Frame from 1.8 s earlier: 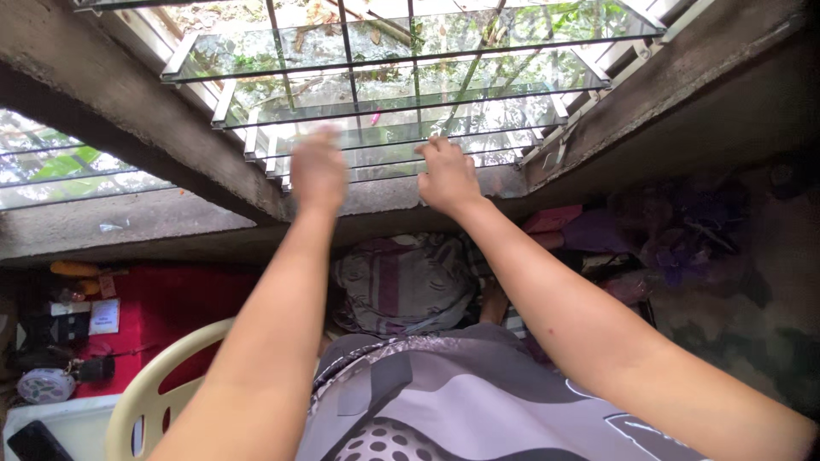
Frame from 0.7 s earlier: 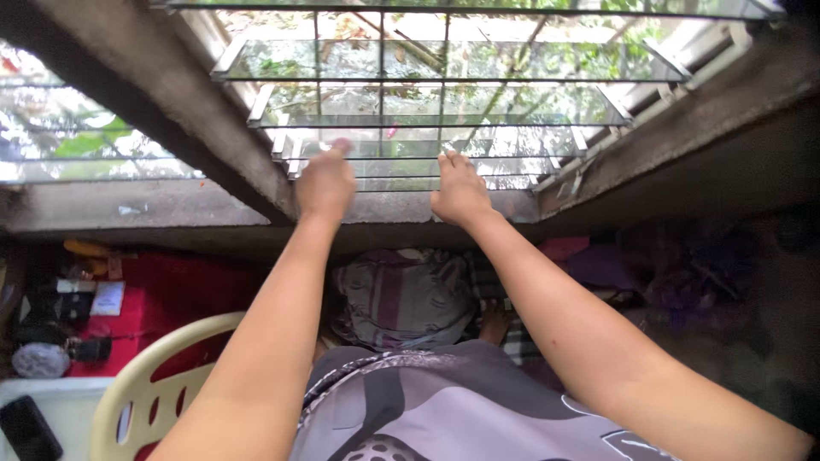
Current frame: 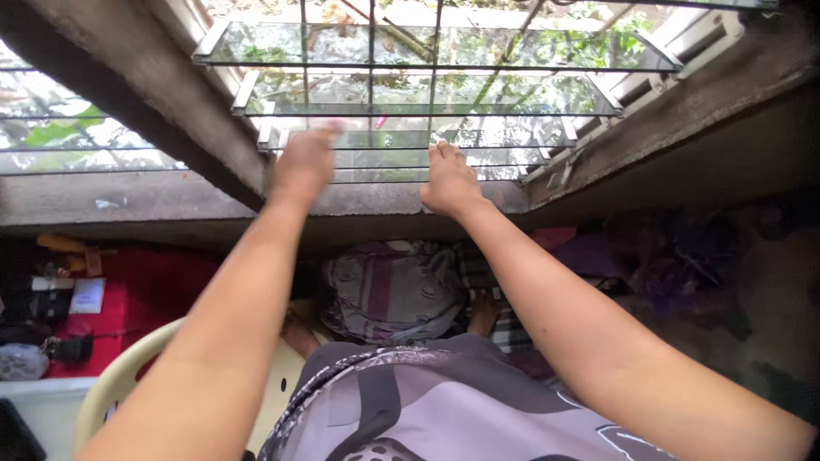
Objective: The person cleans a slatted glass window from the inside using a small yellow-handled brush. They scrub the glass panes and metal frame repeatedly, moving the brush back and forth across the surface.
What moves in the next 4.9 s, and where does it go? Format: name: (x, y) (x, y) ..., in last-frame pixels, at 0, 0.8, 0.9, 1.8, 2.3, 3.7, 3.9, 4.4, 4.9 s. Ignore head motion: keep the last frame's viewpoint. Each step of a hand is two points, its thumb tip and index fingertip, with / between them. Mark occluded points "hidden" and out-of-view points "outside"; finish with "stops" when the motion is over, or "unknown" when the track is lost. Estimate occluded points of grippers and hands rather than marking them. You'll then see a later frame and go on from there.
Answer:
small yellow-handled brush: (329, 131) (312, 119) (362, 119) (271, 138) (278, 142) (291, 159) (278, 138) (275, 144) (282, 142)
left hand: (316, 145)/(322, 139) (332, 135)/(329, 145) (353, 138)/(350, 142) (278, 161)/(275, 142) (285, 163)/(280, 141) (299, 175)/(295, 155) (285, 165)/(283, 141) (279, 164)/(278, 142) (296, 168)/(291, 145)
right hand: (424, 187)/(433, 145) (426, 188)/(436, 142) (423, 189)/(436, 142) (425, 190)/(435, 146) (424, 190)/(440, 146) (417, 211)/(420, 142) stops

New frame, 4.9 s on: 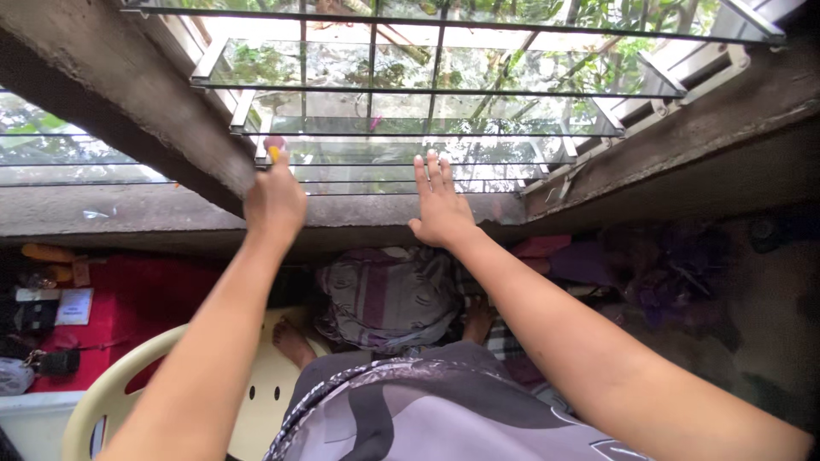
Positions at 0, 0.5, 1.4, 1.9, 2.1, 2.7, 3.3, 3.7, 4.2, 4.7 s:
small yellow-handled brush: (275, 152) (270, 150) (263, 147) (268, 145) (295, 155) (269, 135) (277, 121) (342, 150) (326, 141) (354, 138)
left hand: (290, 180)/(285, 156) (286, 171)/(266, 144) (263, 157)/(263, 150) (297, 171)/(294, 169) (304, 175)/(298, 149) (299, 152)/(294, 156) (315, 150)/(309, 146) (330, 173)/(329, 175) (339, 162)/(339, 158) (357, 162)/(354, 160)
right hand: (414, 225)/(422, 158) (416, 224)/(422, 156) (414, 221)/(421, 154) (414, 219)/(422, 150) (413, 219)/(422, 150) (413, 219)/(421, 152) (413, 218)/(420, 150) (410, 219)/(417, 153) (415, 219)/(419, 152) (421, 198)/(420, 152)

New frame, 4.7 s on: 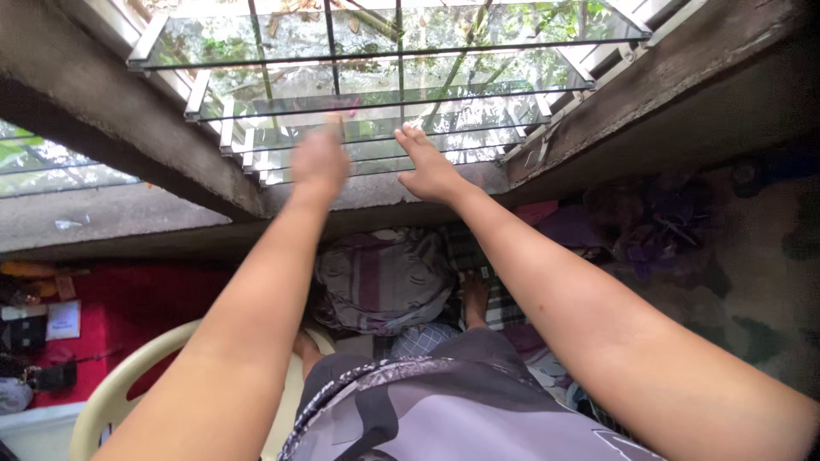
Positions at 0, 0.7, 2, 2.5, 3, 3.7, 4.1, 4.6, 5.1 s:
small yellow-handled brush: (333, 122) (278, 114) (249, 125) (319, 132) (240, 141) (241, 130) (296, 133) (312, 142) (261, 119)
left hand: (338, 146)/(335, 145) (314, 138)/(310, 137) (267, 153)/(262, 141) (302, 154)/(303, 133) (259, 169)/(255, 142) (249, 140)/(244, 137) (295, 154)/(291, 131) (293, 168)/(293, 146) (294, 139)/(287, 145)
right hand: (403, 176)/(398, 131) (407, 196)/(399, 131) (403, 197)/(400, 131) stops

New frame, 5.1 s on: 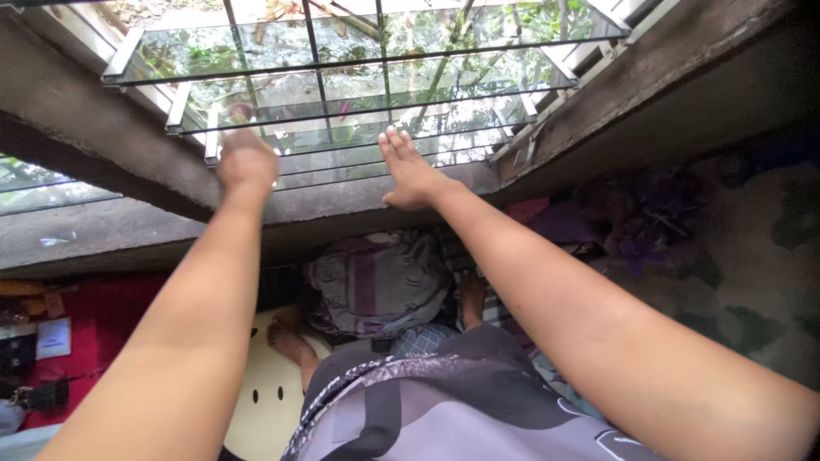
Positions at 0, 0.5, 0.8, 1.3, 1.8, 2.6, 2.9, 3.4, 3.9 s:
small yellow-handled brush: (241, 120) (258, 131) (274, 150) (239, 155) (231, 150) (248, 144) (250, 141) (226, 153) (259, 137)
left hand: (276, 140)/(270, 146) (256, 159)/(262, 136) (263, 180)/(267, 144) (257, 174)/(256, 160) (246, 165)/(242, 144) (272, 164)/(265, 137) (258, 168)/(263, 132) (246, 173)/(251, 143) (262, 160)/(260, 155)

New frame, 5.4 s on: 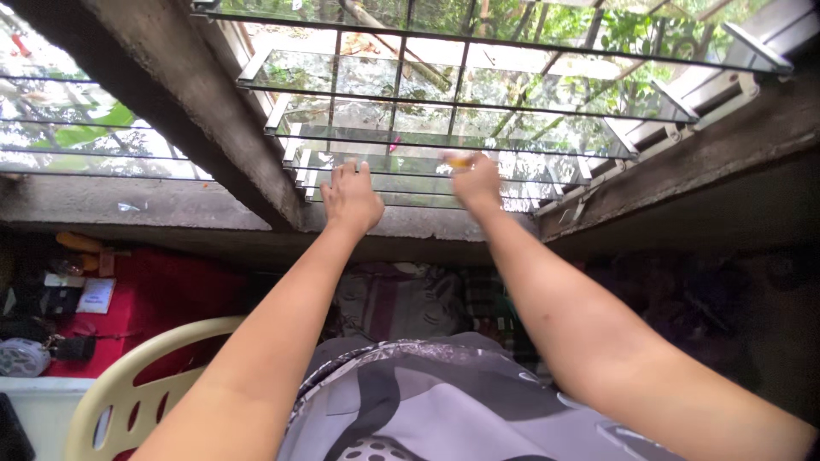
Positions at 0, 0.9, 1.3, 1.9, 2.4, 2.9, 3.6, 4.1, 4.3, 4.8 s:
small yellow-handled brush: (459, 163) (519, 148) (540, 163) (522, 167) (510, 163) (566, 161) (565, 148) (570, 158) (570, 156) (466, 138)
left hand: (370, 194)/(361, 164) (373, 207)/(367, 162) (372, 212)/(360, 165) (375, 210)/(362, 166) (374, 209)/(364, 180) (382, 211)/(364, 175) (384, 210)/(365, 175) (382, 213)/(364, 178) (380, 211)/(363, 176) (385, 217)/(364, 178)
right hand: (447, 158)/(463, 163) (511, 139)/(525, 149) (531, 165)/(543, 171) (510, 163)/(528, 178) (496, 156)/(516, 166) (561, 159)/(569, 163) (549, 145)/(574, 138) (574, 160)/(589, 164) (573, 161)/(590, 166) (478, 156)/(492, 150)

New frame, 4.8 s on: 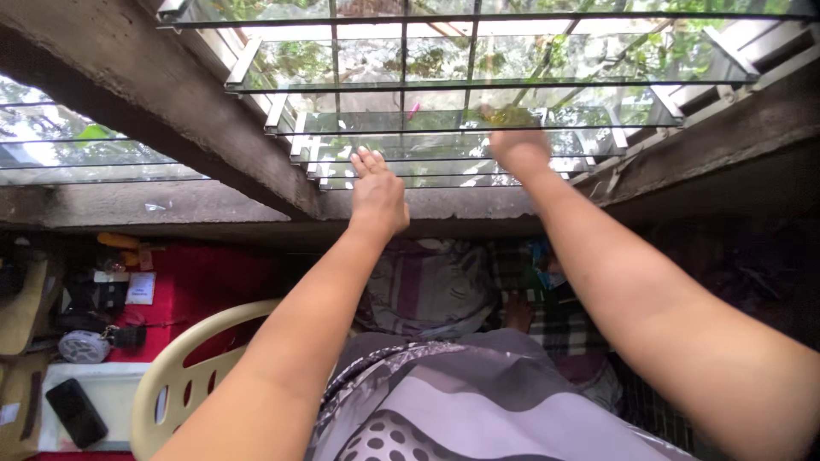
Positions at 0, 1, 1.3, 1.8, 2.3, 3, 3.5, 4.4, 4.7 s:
small yellow-handled brush: (491, 115) (507, 153) (583, 164) (562, 159) (500, 148) (470, 146) (479, 130) (532, 125) (459, 142)
right hand: (504, 136)/(519, 128) (515, 163)/(519, 156) (577, 163)/(582, 165) (565, 160)/(572, 163) (502, 155)/(508, 153) (472, 147)/(480, 147) (483, 143)/(492, 138) (526, 125)/(539, 130) (463, 146)/(473, 145)

